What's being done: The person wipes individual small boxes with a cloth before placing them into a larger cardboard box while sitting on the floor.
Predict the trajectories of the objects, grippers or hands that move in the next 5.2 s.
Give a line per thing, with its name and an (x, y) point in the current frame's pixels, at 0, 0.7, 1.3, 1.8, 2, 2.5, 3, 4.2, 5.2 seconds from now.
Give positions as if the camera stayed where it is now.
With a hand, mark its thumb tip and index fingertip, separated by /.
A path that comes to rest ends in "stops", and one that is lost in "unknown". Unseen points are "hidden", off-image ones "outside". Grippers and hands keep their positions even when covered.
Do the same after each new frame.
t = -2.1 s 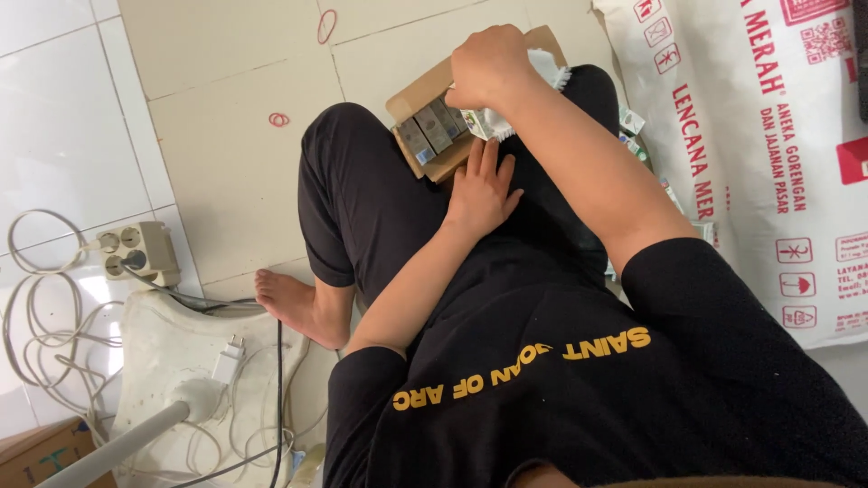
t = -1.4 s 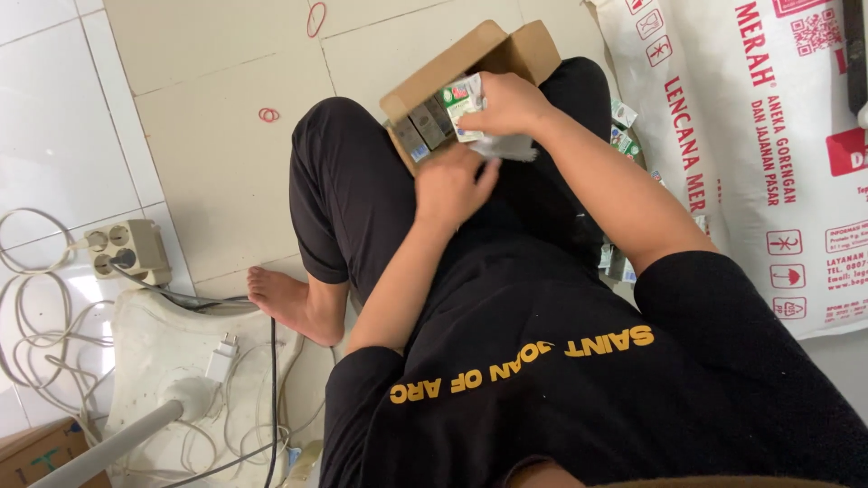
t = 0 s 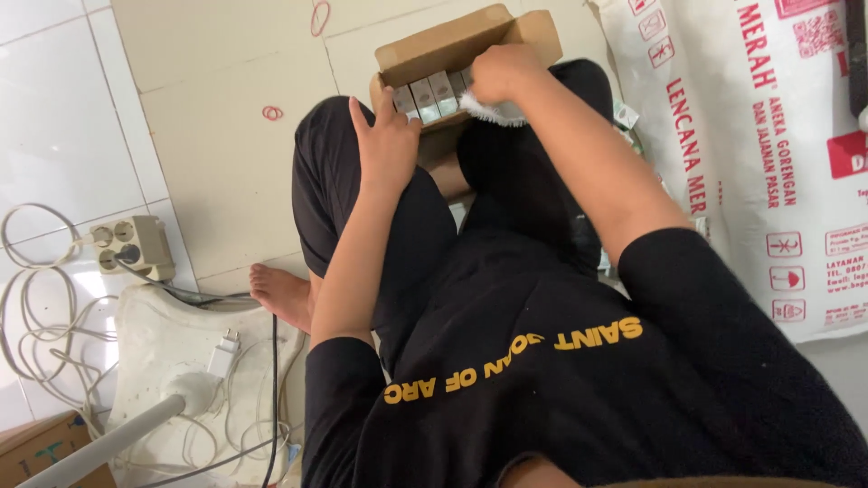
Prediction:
open brown cardboard box: (461, 73) (465, 72) (468, 79) (464, 90) (462, 87) (453, 100) stops
fluffy white cloth: (490, 113) hidden hidden (663, 120) (558, 138) (476, 150) (499, 159) (491, 81) (529, 49)
small green and white carton: hidden hidden hidden (650, 150) (525, 94) (441, 127) (462, 136) (442, 127) (436, 126)
left hand: (413, 129)/(409, 128) (430, 152)/(425, 145) (445, 159)/(444, 136) (472, 162)/(449, 151) (490, 166)/(455, 103) (461, 132)/(442, 121) (473, 158)/(451, 135) (425, 111)/(435, 115) (410, 118)/(432, 115)
right hand: (482, 91)/(491, 86) (642, 116)/(660, 99) (637, 189)/(651, 179) (640, 129)/(664, 89) (543, 117)/(541, 64) (450, 124)/(450, 93) (460, 151)/(452, 110) (524, 70)/(522, 49) (524, 75)/(538, 80)

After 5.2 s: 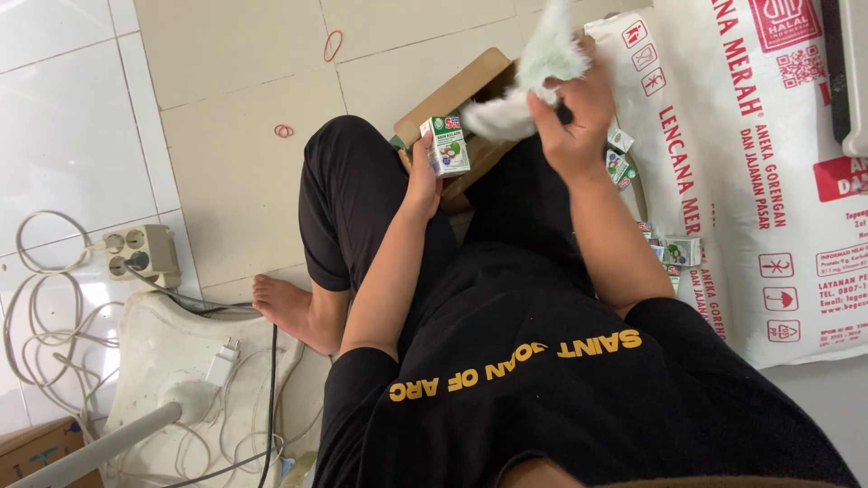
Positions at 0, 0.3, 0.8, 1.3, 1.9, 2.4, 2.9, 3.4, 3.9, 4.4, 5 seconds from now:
fluffy white cloth: (540, 75) (523, 77) (455, 107) (454, 112) (454, 100) (449, 105) (448, 125) (467, 124) (467, 120) (460, 132) (449, 141)
left hand: (423, 137)/(443, 136) (424, 137)/(444, 134) (436, 129)/(444, 131) (435, 130)/(448, 136) (448, 145)/(456, 132) (428, 122)/(451, 137) (433, 132)/(451, 137) (441, 125)/(453, 144) (446, 127)/(448, 141) (439, 128)/(444, 142) (431, 127)/(444, 131)
right hand: (535, 98)/(548, 103) (552, 80)/(539, 65) (426, 184)/(442, 137) (425, 184)/(454, 162) (431, 177)/(451, 146) (421, 177)/(450, 160) (434, 192)/(462, 179) (447, 188)/(470, 157) (457, 186)/(464, 157) (449, 194)/(457, 177) (454, 173)/(458, 179)

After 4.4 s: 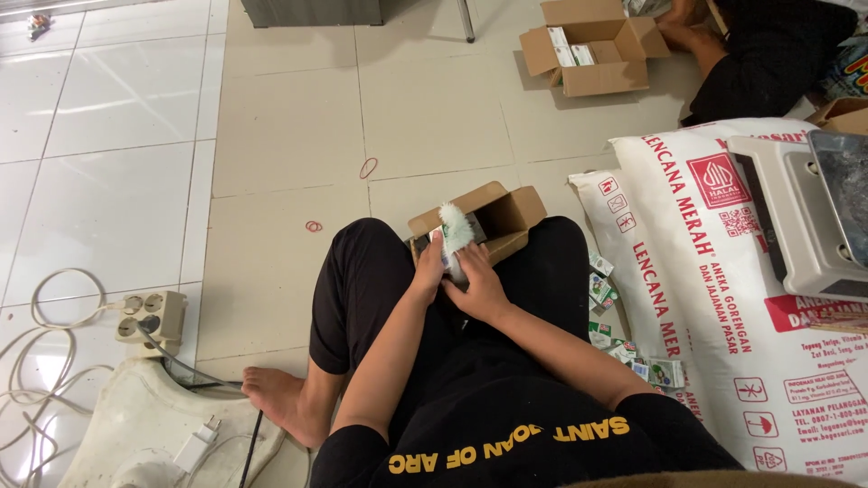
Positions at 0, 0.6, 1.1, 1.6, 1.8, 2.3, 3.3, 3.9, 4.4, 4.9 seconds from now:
right hand: (443, 280)/(451, 266) (450, 260)/(452, 267) (451, 251)/(458, 263) (453, 252)/(453, 250) (447, 258)/(446, 263) (446, 269)/(455, 254) (430, 304)/(444, 269) (422, 309)/(442, 263) (433, 274)/(456, 263) (430, 288)/(455, 262)

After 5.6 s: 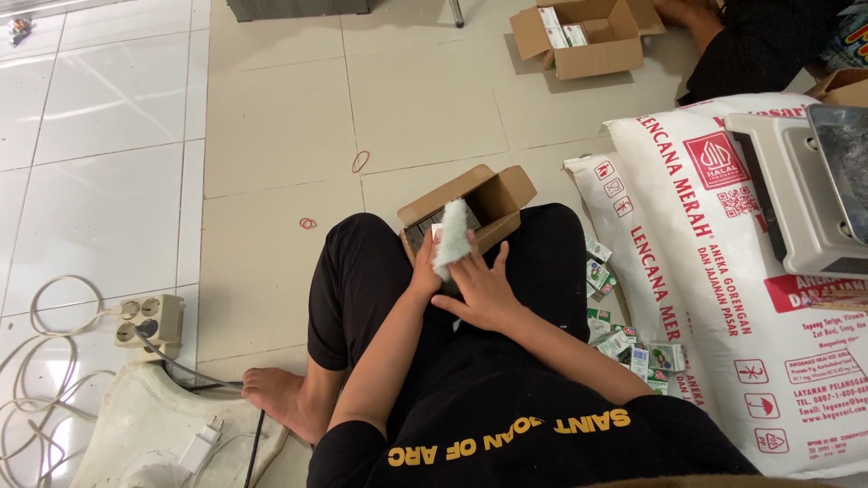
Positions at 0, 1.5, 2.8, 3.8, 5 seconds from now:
fluffy white cloth: (453, 236) (451, 223) (459, 206) (454, 225) (458, 224)
left hand: (440, 231)/(445, 222) (437, 219)/(440, 212) (436, 217)/(431, 211) (434, 223)/(426, 217) (442, 233)/(438, 226)
right hand: (431, 296)/(446, 251) (432, 284)/(448, 257) (434, 267)/(452, 240) (430, 286)/(448, 258) (428, 292)/(447, 265)

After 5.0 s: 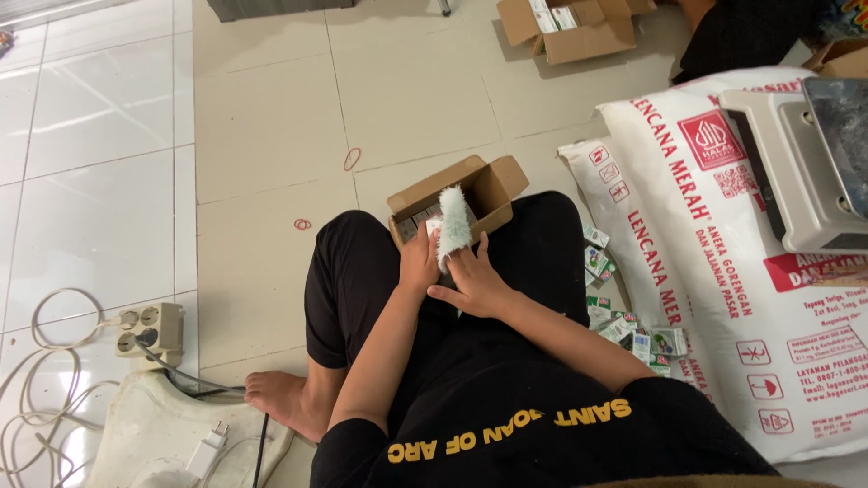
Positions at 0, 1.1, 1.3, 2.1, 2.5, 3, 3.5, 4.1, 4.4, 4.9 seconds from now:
fluffy white cloth: (453, 221) (452, 215) (461, 201) (443, 239) (458, 204) (452, 222) (448, 236) (453, 223) (450, 234) (459, 219)
left hand: (438, 230)/(434, 223) (433, 224)/(437, 222) (435, 226)/(436, 220) (418, 218)/(421, 209) (423, 224)/(426, 216) (423, 224)/(426, 215) (423, 220)/(426, 213) (425, 223)/(425, 218) (424, 222)/(423, 215) (424, 231)/(426, 223)
right hand: (425, 291)/(444, 262) (424, 279)/(446, 256) (427, 263)/(450, 249) (420, 307)/(440, 274) (425, 271)/(443, 242) (422, 286)/(442, 256) (424, 304)/(439, 265) (426, 291)/(444, 252) (430, 300)/(441, 262) (429, 276)/(449, 244)

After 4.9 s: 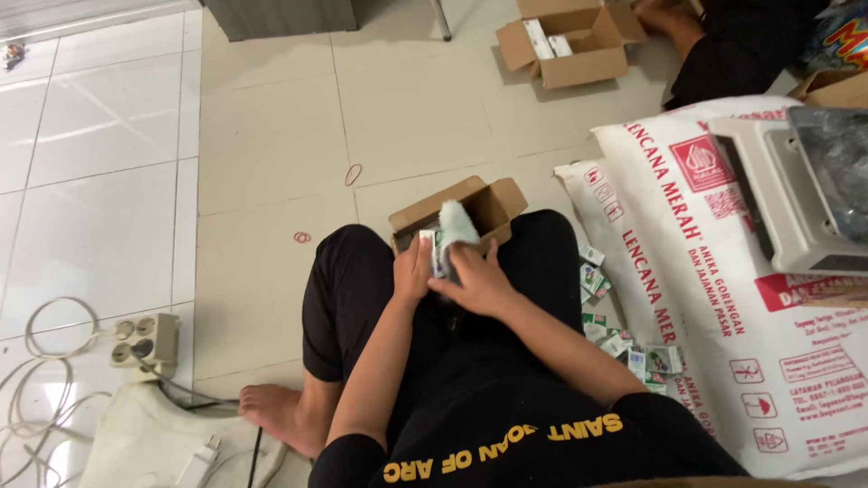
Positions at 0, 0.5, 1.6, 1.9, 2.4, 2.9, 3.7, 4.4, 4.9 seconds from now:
fluffy white cloth: (457, 226) (449, 249) (450, 253) (458, 224) (449, 253) (446, 255) (447, 254) (449, 252) (461, 213)
right hand: (428, 283)/(448, 251) (431, 314)/(444, 278) (432, 311)/(446, 284) (427, 281)/(446, 261) (433, 313)/(446, 286) (438, 312)/(445, 286) (428, 321)/(440, 282) (436, 311)/(451, 283) (429, 263)/(452, 223)

